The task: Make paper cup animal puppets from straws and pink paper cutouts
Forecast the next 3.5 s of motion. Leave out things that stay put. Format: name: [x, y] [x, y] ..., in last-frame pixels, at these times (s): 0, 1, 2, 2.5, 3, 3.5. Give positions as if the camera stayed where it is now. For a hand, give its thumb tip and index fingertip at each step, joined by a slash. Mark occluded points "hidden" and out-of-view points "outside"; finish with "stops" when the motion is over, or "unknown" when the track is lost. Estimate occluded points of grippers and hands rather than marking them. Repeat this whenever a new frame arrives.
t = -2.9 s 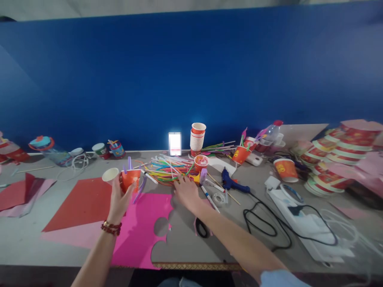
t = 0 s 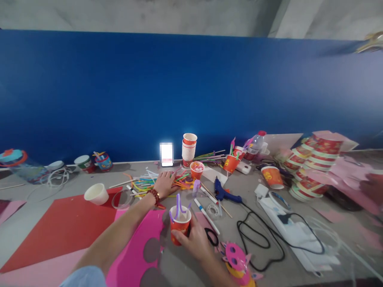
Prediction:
red paper cup with purple straws: [180, 225] [180, 225] [175, 232] [177, 219] [175, 217] [175, 215]
red bendy straw: hidden hidden [179, 173] [165, 168] [210, 147] hidden
left hand: [180, 186]/[177, 172] [157, 210]/[161, 211] [182, 188]/[185, 186] [163, 164]/[166, 164] [203, 149]/[207, 149] [207, 143]/[211, 143]
right hand: [176, 230]/[180, 214] [174, 235]/[180, 216] [168, 250]/[174, 219] [172, 229]/[178, 208] [172, 226]/[177, 204] [171, 224]/[178, 202]

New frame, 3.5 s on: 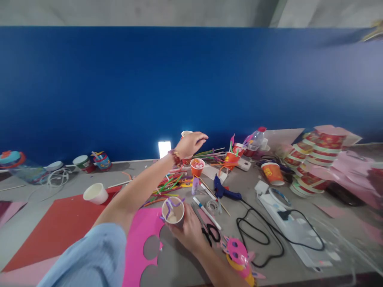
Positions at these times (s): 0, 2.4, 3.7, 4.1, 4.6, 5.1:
red paper cup with purple straws: [174, 213] hidden [163, 231] [163, 228] [166, 224] [167, 226]
right hand: [170, 221]/[177, 199] [218, 145]/[217, 142] [171, 211]/[170, 207] [171, 212]/[168, 211] [177, 219]/[168, 213] [177, 232]/[167, 212]

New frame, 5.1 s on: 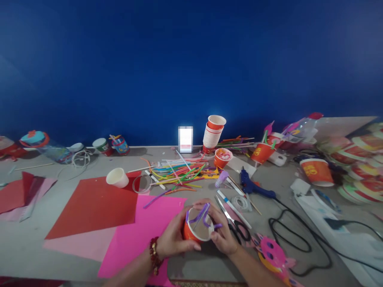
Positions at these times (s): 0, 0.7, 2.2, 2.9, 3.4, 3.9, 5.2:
red paper cup with purple straws: [197, 226] [197, 219] [143, 213] [122, 213] [121, 218] stops
bright pink paper sheet with circles cut out: [141, 233] [147, 233] [157, 237] [154, 238] [153, 236] [150, 254] [150, 254]
pink paper bunny face: [272, 253] [272, 253] [272, 253] [272, 253] [267, 260] [267, 260] [206, 231]
left hand: [199, 253]/[198, 209] [181, 247]/[182, 207] [141, 214]/[136, 197] [123, 218]/[121, 204] [174, 242]/[181, 228] [180, 246]/[186, 227] [202, 229]/[204, 237]
right hand: [212, 236]/[195, 209] [192, 220]/[199, 195] [186, 272]/[181, 239] [270, 254]/[270, 240] [263, 257]/[264, 247] [266, 242]/[266, 245] [213, 235]/[209, 235]

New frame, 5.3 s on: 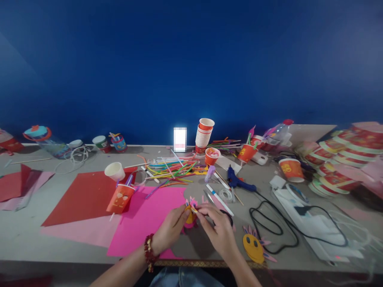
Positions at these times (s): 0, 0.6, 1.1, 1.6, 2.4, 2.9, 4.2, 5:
pink paper bunny face: [193, 210] [225, 201] [251, 239] [257, 250] stops
yellow paper bunny face: [190, 217] [189, 214] [197, 212] [199, 221] [186, 212] [246, 238] [248, 245] [248, 245]
pink paper bunny face: [189, 225] [188, 225] [196, 223] [204, 232] [199, 223] hidden [184, 213] [182, 211]
left hand: [190, 210]/[192, 218] [190, 208]/[192, 213] [198, 210]/[195, 210] [196, 217]/[195, 209] [182, 208]/[186, 214] [239, 245]/[247, 242] [176, 207]/[179, 212] [178, 210]/[178, 212]
right hand: [201, 213]/[198, 217] [235, 202]/[232, 202] [258, 256]/[255, 247] [209, 228]/[207, 232] [208, 224]/[208, 231] unknown

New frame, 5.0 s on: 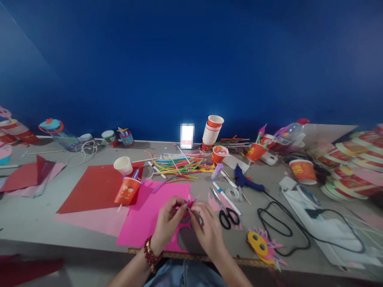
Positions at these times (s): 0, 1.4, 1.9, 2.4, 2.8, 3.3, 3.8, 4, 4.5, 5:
pink paper bunny face: [190, 206] [183, 204] [192, 213] [194, 219] [193, 219] [191, 220] [192, 225] [193, 228] [191, 221] [195, 228]
left hand: [186, 205]/[186, 207] [178, 199]/[176, 202] [186, 205]/[185, 208] [184, 217]/[191, 218] [185, 222]/[191, 216] [186, 221]/[191, 219] [191, 220]/[188, 216] [193, 223]/[189, 219] [189, 216]/[186, 215] [193, 221]/[188, 218]
right hand: [193, 212]/[190, 214] [264, 245]/[268, 244] [206, 215]/[206, 210] [204, 224]/[198, 224] [204, 225]/[198, 228] [197, 228]/[191, 223] [195, 221]/[194, 223] [195, 224]/[197, 225] [197, 215]/[196, 217] [203, 226]/[201, 227]

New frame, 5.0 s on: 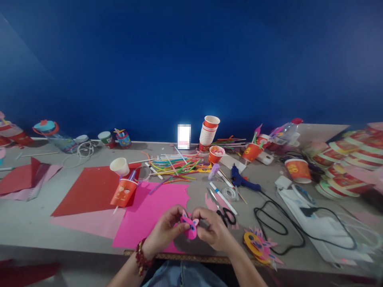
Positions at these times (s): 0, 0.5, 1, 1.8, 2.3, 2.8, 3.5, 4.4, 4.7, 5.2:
red paper cup with purple straws: [124, 192] [124, 192] [124, 192] [180, 214] [185, 216] [186, 217] [183, 217] [189, 223] [187, 224] [190, 202]
pink paper bunny face: [190, 229] [184, 209] [194, 203] [203, 189] [193, 187] [193, 187] [192, 208] [197, 210] [195, 229] [188, 242]
left hand: [188, 222]/[184, 219] [180, 206]/[178, 203] [148, 193]/[141, 180] [183, 220]/[171, 198] [188, 225]/[175, 200] [189, 226]/[174, 200] [185, 227]/[174, 200] [186, 233]/[179, 207] [184, 234]/[179, 208] [187, 235]/[192, 226]
right hand: [198, 226]/[197, 228] [210, 216]/[214, 223] [198, 207]/[198, 206] [207, 190]/[209, 196] [199, 187]/[202, 192] [198, 187]/[202, 194] [202, 209]/[200, 209] [201, 211]/[206, 213] [205, 231]/[200, 232] [199, 240]/[194, 246]

